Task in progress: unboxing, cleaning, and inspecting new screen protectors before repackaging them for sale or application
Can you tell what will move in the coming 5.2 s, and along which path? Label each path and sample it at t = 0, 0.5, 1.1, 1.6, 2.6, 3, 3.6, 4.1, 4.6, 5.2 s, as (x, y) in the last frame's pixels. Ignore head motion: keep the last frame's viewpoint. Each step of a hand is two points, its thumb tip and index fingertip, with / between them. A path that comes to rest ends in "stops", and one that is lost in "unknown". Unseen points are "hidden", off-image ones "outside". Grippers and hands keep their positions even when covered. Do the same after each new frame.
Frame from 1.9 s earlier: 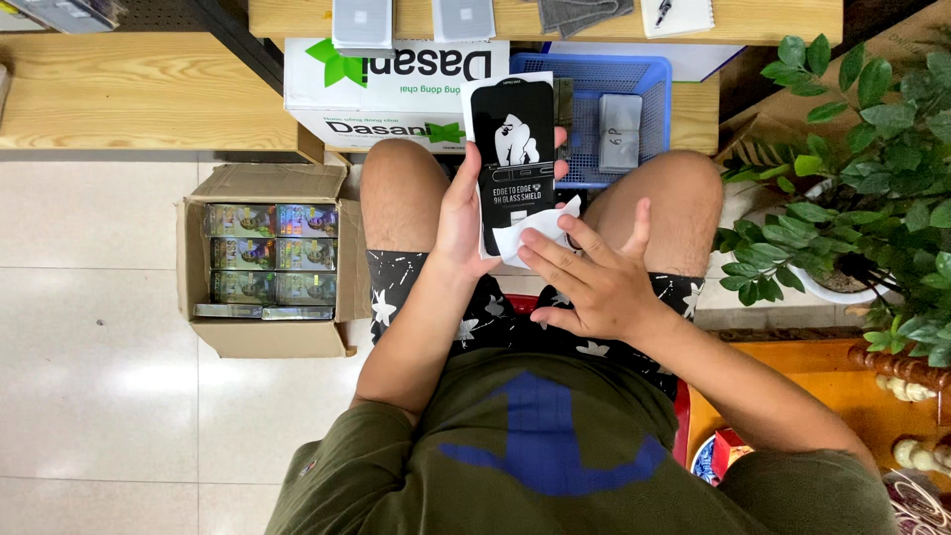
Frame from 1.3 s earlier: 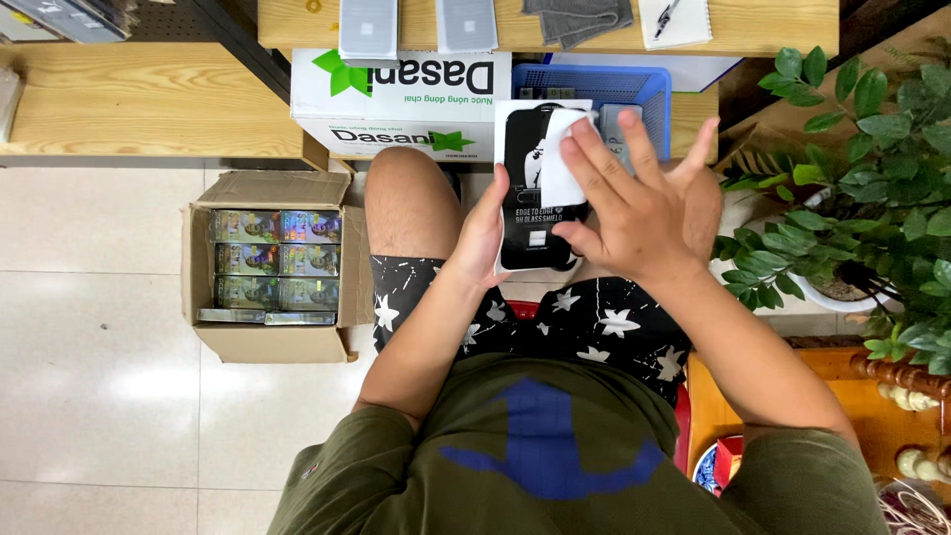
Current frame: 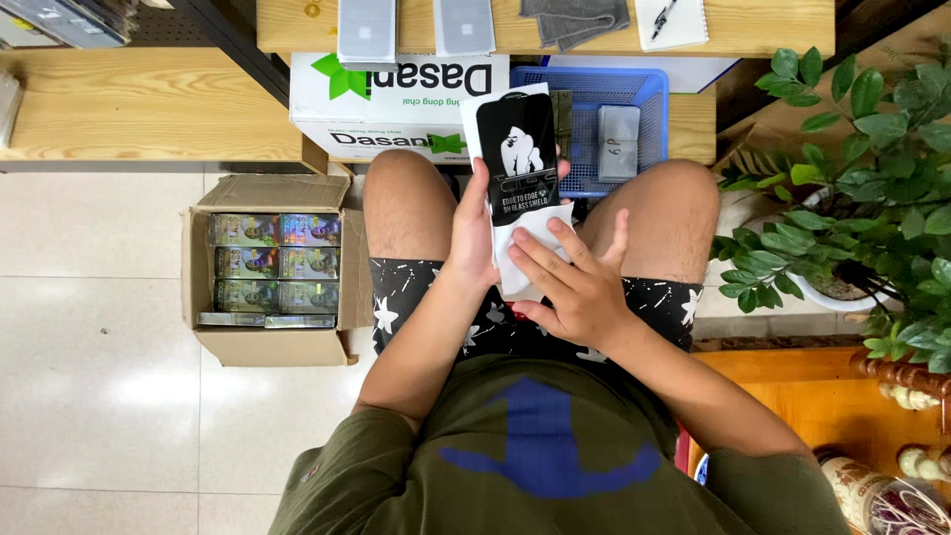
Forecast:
black glass screen protector: (522, 172) (549, 232) (532, 185) (509, 182) (530, 201) (544, 209) (584, 197) (651, 217) (643, 234) (633, 233)
white translucent sleeve: (478, 149) (527, 178) (496, 160) (473, 181) (496, 174) (514, 166) (582, 170) (511, 179) (522, 181) (529, 185)
small white cleaning wipe: (529, 250) (562, 150) (520, 245) (541, 240) (587, 210) (582, 231) (566, 210) (552, 191) hidden hidden
left hand: (473, 160)/(551, 158) (512, 177)/(564, 181) (490, 163)/(569, 174) (461, 148)/(541, 143) (491, 168)/(569, 163) (521, 188)/(569, 175) (580, 232)/(592, 162) (490, 172)/(519, 157) (501, 167)/(527, 173) (510, 164)/(535, 178)
right hand: (508, 304)/(507, 250) (532, 224)/(540, 142) (498, 309)/(495, 253) (538, 272)/(523, 258) (600, 195)/(591, 188) (587, 199)/(581, 198) (568, 207)/(619, 129) (748, 186)/(676, 117) (754, 193)/(639, 140) (723, 199)/(644, 136)

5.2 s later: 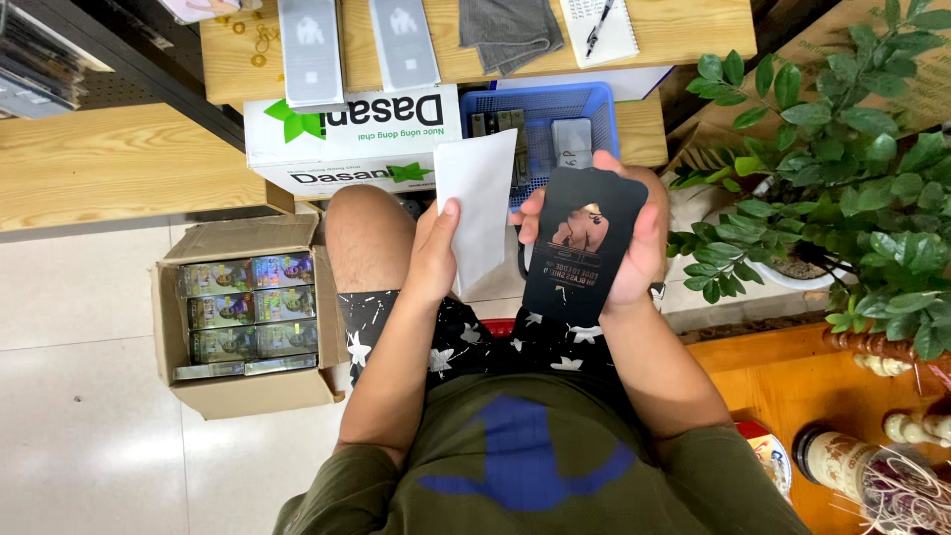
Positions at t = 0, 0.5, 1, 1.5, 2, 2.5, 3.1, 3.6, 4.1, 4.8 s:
black glass screen protector: (582, 244) (580, 239) (572, 237) (573, 235) (575, 241) (570, 249) (571, 251) (571, 248) (566, 246) (562, 245)
left hand: (455, 192)/(483, 203) (456, 191)/(481, 205) (457, 192)/(483, 202) (452, 188)/(479, 197) (453, 187)/(479, 198) (460, 188)/(487, 200) (457, 188)/(481, 203) (473, 186)/(511, 201) (473, 187)/(509, 201) (472, 186)/(503, 203)
right hand: (660, 203)/(580, 152) (652, 192)/(576, 147) (637, 176)/(549, 163) (629, 174)/(565, 140) (640, 181)/(570, 143) (652, 188)/(547, 189) (651, 196)/(545, 183) (637, 191)/(574, 151) (640, 194)/(540, 175) (634, 196)/(532, 175)

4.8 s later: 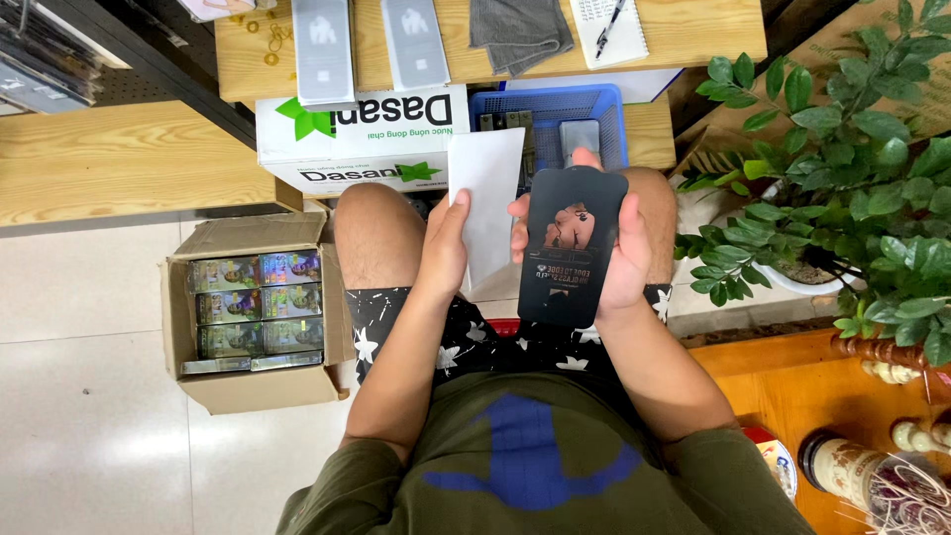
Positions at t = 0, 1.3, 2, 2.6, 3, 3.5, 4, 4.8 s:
black glass screen protector: (569, 245) (578, 199) (636, 148) (518, 157) (520, 171) (502, 217) (484, 210) (424, 109)
white translucent sleeve: (487, 207) (490, 198) (505, 198) (502, 224) (513, 227) (503, 221) (484, 210) (424, 109)
left hand: (481, 185)/(512, 202) (478, 194)/(488, 200) (495, 214)/(499, 205) (502, 207)/(496, 219) (511, 216)/(510, 223) (501, 207)/(496, 216) (476, 191)/(475, 200) (460, 169)/(401, 119)
right hand: (642, 197)/(540, 175) (639, 157)/(607, 95) (699, 129)/(741, 70) (542, 159)/(553, 107) (580, 124)/(560, 93) (550, 145)/(516, 147) (506, 193)/(508, 185) (443, 139)/(446, 152)

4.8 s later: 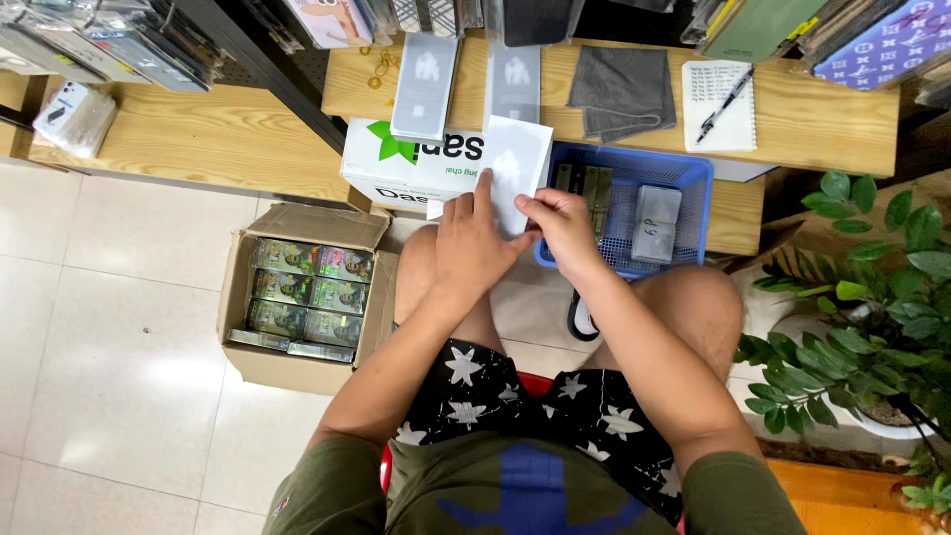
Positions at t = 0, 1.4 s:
black glass screen protector: (511, 174) (525, 76)
white translucent sleeve: (511, 174) (525, 76)
small white cleaning wipe: (435, 208) (565, 175)
left hand: (532, 237)/(486, 177) (560, 127)/(574, 122)
right hand: (523, 199)/(522, 212) (591, 159)/(563, 172)

